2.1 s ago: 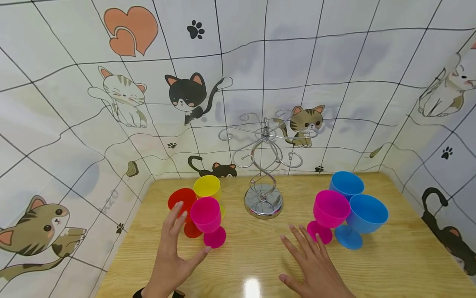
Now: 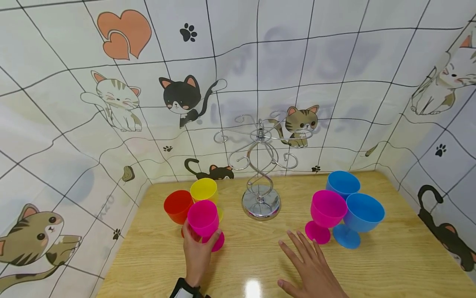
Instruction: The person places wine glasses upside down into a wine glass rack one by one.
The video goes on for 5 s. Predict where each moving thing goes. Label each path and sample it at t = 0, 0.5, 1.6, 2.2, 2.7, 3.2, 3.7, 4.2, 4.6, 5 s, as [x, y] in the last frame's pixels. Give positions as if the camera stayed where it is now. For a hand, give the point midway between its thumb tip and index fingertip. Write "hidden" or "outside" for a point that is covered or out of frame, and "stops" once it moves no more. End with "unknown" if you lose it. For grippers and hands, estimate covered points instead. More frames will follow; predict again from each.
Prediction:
pink plastic wine glass: [205, 223] [207, 227] [235, 228] [249, 227] [264, 232] [269, 237] stops
left hand: [208, 222] [211, 226] [239, 227] [253, 225] [267, 230] [272, 233] stops
right hand: [280, 260] [281, 259] [289, 238] [288, 226] [280, 226] [276, 230] stops

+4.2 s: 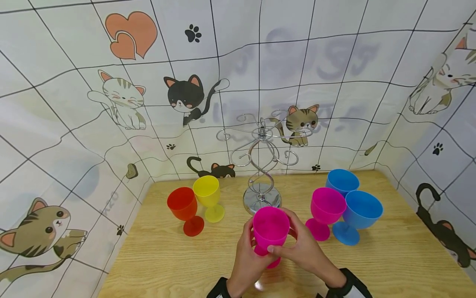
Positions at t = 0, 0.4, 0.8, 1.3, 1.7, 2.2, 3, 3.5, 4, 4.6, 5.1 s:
pink plastic wine glass: [271, 233] [271, 232] [271, 231] [268, 232] [266, 233] [266, 230] [265, 220] [261, 222] [256, 229] stops
left hand: [273, 230] [273, 231] [273, 232] [273, 235] [272, 236] [264, 231] [228, 219] [247, 219] [256, 222] stops
right hand: [276, 226] [276, 227] [276, 226] [276, 229] [275, 232] [277, 228] [285, 221] [281, 224] [274, 230] stops

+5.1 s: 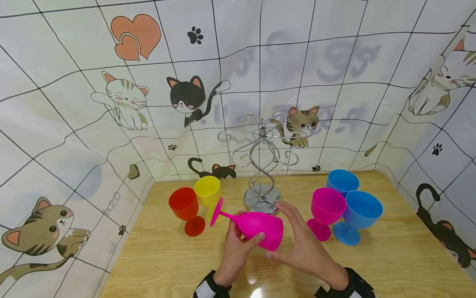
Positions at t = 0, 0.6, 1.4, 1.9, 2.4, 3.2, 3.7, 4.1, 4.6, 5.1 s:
pink plastic wine glass: [254, 227] [259, 227] [263, 230] [265, 226] [270, 222] [262, 223] [230, 202] [208, 174] [201, 153] [206, 146]
left hand: [258, 221] [269, 227] [271, 229] [269, 226] [268, 223] [268, 226] [237, 206] [214, 179] [206, 154] [210, 145]
right hand: [273, 229] [269, 235] [271, 237] [273, 234] [276, 230] [271, 234] [277, 238] [284, 242] [289, 243] [291, 243]

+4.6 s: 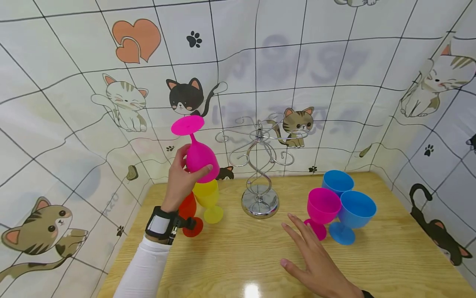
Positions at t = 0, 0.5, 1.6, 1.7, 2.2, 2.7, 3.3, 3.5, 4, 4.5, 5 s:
pink plastic wine glass: [199, 154] [203, 147] [223, 142] [225, 142] [235, 141] [242, 139] [250, 140] [250, 140] [249, 139] [246, 141] [243, 142]
left hand: [203, 155] [207, 146] [228, 142] [229, 141] [238, 140] [246, 140] [255, 140] [255, 139] [253, 138] [249, 140] [246, 140]

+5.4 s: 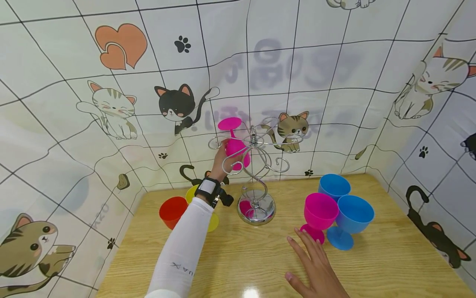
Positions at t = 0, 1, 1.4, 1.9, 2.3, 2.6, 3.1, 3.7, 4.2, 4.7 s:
left hand: [239, 147] [232, 149] [228, 160] [241, 197] [254, 242] [253, 250] [256, 257] stops
right hand: [287, 254] [287, 256] [289, 251] [290, 251] [287, 252] [284, 253] [287, 250] [328, 227] [363, 213] [371, 209]

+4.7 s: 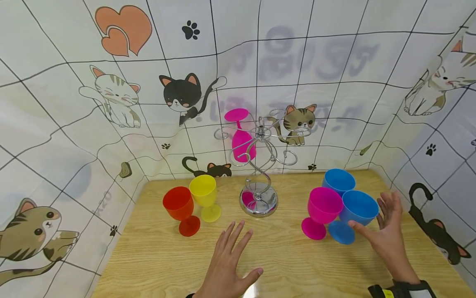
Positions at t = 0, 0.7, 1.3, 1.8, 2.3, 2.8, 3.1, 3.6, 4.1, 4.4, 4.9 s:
blue plastic wine glass: [356, 215] [355, 215] [361, 215] [375, 215] [378, 215] [365, 218] [350, 218] [321, 220] [295, 222] [281, 226] [272, 228]
left hand: [261, 251] [259, 249] [260, 250] [260, 250] [261, 250] [261, 249] [261, 247] [260, 242] [264, 235] [270, 232] [273, 229]
right hand: [377, 206] [362, 204] [370, 205] [382, 203] [385, 204] [372, 206] [354, 209] [322, 211] [298, 215] [284, 219] [274, 224]

